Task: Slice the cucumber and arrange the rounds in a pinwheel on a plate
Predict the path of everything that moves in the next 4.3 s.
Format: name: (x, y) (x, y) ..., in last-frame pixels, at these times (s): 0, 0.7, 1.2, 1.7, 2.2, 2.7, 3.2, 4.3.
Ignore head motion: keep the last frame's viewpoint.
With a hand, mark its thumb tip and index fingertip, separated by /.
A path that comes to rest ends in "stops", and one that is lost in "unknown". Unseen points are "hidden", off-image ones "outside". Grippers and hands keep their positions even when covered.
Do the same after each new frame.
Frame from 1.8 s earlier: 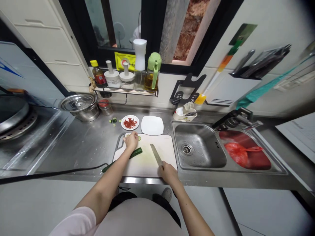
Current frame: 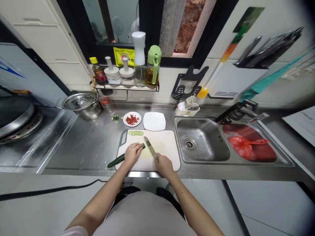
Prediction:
kitchen knife: (152, 150) (149, 150) (148, 149) (147, 148) (145, 145) (148, 150) (145, 147) (147, 150)
right hand: (158, 158)/(157, 159) (155, 158)/(153, 158) (154, 157)/(153, 158) (153, 156)/(152, 156) (150, 151)/(149, 151) (153, 156)/(151, 156) (150, 154)/(148, 153) (152, 157)/(150, 156)

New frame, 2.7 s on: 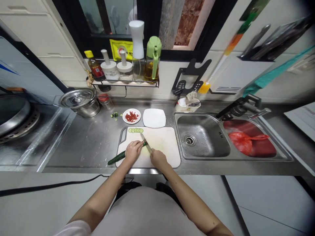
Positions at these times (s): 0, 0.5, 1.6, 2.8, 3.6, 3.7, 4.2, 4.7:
kitchen knife: (148, 147) (145, 144) (147, 147) (147, 144) (147, 145) (148, 145) (152, 143) (156, 147)
left hand: (142, 145)/(144, 142) (142, 145)/(144, 142) (142, 145)/(144, 142) (142, 145)/(144, 142) (142, 144)/(144, 141) (142, 145)/(144, 141) (143, 143)/(143, 137) (150, 139)/(149, 137)
right hand: (153, 154)/(152, 153) (151, 151)/(149, 150) (152, 154)/(150, 153) (152, 152)/(151, 151) (152, 151)/(151, 151) (153, 151)/(152, 151) (158, 153)/(158, 150) (159, 154)/(159, 146)

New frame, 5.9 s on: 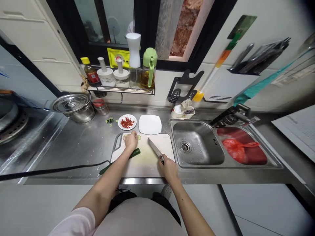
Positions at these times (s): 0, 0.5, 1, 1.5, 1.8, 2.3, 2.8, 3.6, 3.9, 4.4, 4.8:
kitchen knife: (157, 151) (155, 150) (154, 149) (148, 152) (145, 154) (143, 154) (144, 154) (140, 149) (142, 152) (142, 154) (140, 151)
long dark green cucumber: (129, 156) (129, 156) (118, 162) stops
left hand: (135, 137)/(137, 135) (137, 136)/(137, 137) (137, 150)/(138, 148) stops
right hand: (161, 160)/(162, 157) (160, 160)/(160, 157) (159, 158)/(158, 157) (152, 160)/(152, 161) (149, 161)/(149, 162) (148, 162)/(148, 162) (148, 162)/(147, 162) (145, 157)/(144, 157) (146, 160)/(146, 160) (146, 161)/(146, 161) (145, 159)/(143, 158)

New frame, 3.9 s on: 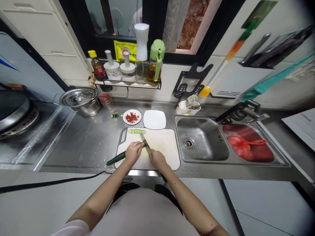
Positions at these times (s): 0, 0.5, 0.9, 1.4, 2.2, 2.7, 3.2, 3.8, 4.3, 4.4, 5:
kitchen knife: (147, 146) (147, 148) (145, 145) (145, 145) (146, 146) (148, 151) (147, 148) (152, 147) (155, 150) (155, 150) (158, 151)
left hand: (142, 146)/(144, 144) (143, 146)/(144, 144) (142, 146)/(144, 144) (142, 146)/(144, 144) (142, 146)/(144, 144) (142, 146)/(144, 144) (142, 146)/(144, 144) (141, 145)/(141, 143) (147, 142)/(147, 139) (148, 142)/(148, 141) (150, 142)/(150, 142)
right hand: (151, 154)/(151, 154) (151, 155)/(150, 154) (150, 152)/(148, 151) (150, 153)/(148, 151) (150, 153)/(149, 153) (153, 159)/(152, 158) (152, 156)/(151, 155) (160, 155)/(159, 152) (162, 157)/(161, 147) (162, 157)/(161, 147) (165, 159)/(164, 149)

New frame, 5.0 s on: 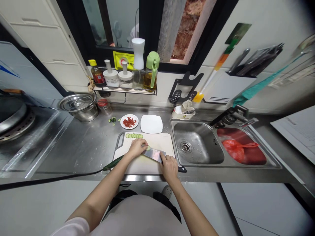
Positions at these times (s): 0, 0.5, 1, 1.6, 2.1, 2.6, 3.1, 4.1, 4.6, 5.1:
kitchen knife: (155, 155) (155, 153) (157, 153) (157, 151) (153, 150) (147, 149) (145, 150) (144, 149) (141, 145) (144, 153)
cucumber round: (148, 148) (143, 138) stops
left hand: (147, 146)/(147, 146) (142, 137)/(141, 137) (141, 136)/(142, 136) (139, 134)/(140, 134) (136, 144)/(137, 143) (139, 150)/(141, 148) stops
right hand: (162, 162)/(161, 153) (165, 162)/(164, 153) (165, 161)/(164, 153) (166, 160)/(165, 153) (160, 156)/(159, 154) (152, 156)/(151, 156) (150, 158)/(149, 158) (149, 157)/(148, 157) (145, 152)/(145, 151) (150, 162)/(148, 162)

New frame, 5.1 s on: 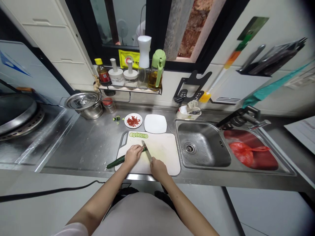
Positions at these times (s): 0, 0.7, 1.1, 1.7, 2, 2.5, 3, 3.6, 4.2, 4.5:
kitchen knife: (148, 153) (144, 146) (146, 151) (143, 144) (146, 149) (147, 151) (148, 153) (156, 152) stops
cucumber round: hidden hidden (148, 147) (148, 147) (148, 147) (148, 147) (148, 147) (147, 147) (147, 140) (148, 137)
left hand: (142, 149)/(144, 149) (142, 149)/(144, 149) (142, 149)/(144, 148) (142, 149)/(144, 149) (142, 149)/(145, 148) (142, 149)/(144, 148) (142, 149)/(144, 148) (147, 147)/(145, 145) (144, 139)/(146, 139) (145, 135)/(147, 135)
right hand: (153, 162)/(152, 162) (148, 154)/(146, 152) (151, 160)/(149, 159) (148, 151)/(146, 150) (151, 157)/(149, 155) (153, 159)/(151, 159) (154, 162)/(152, 161) (160, 162)/(159, 162) stops

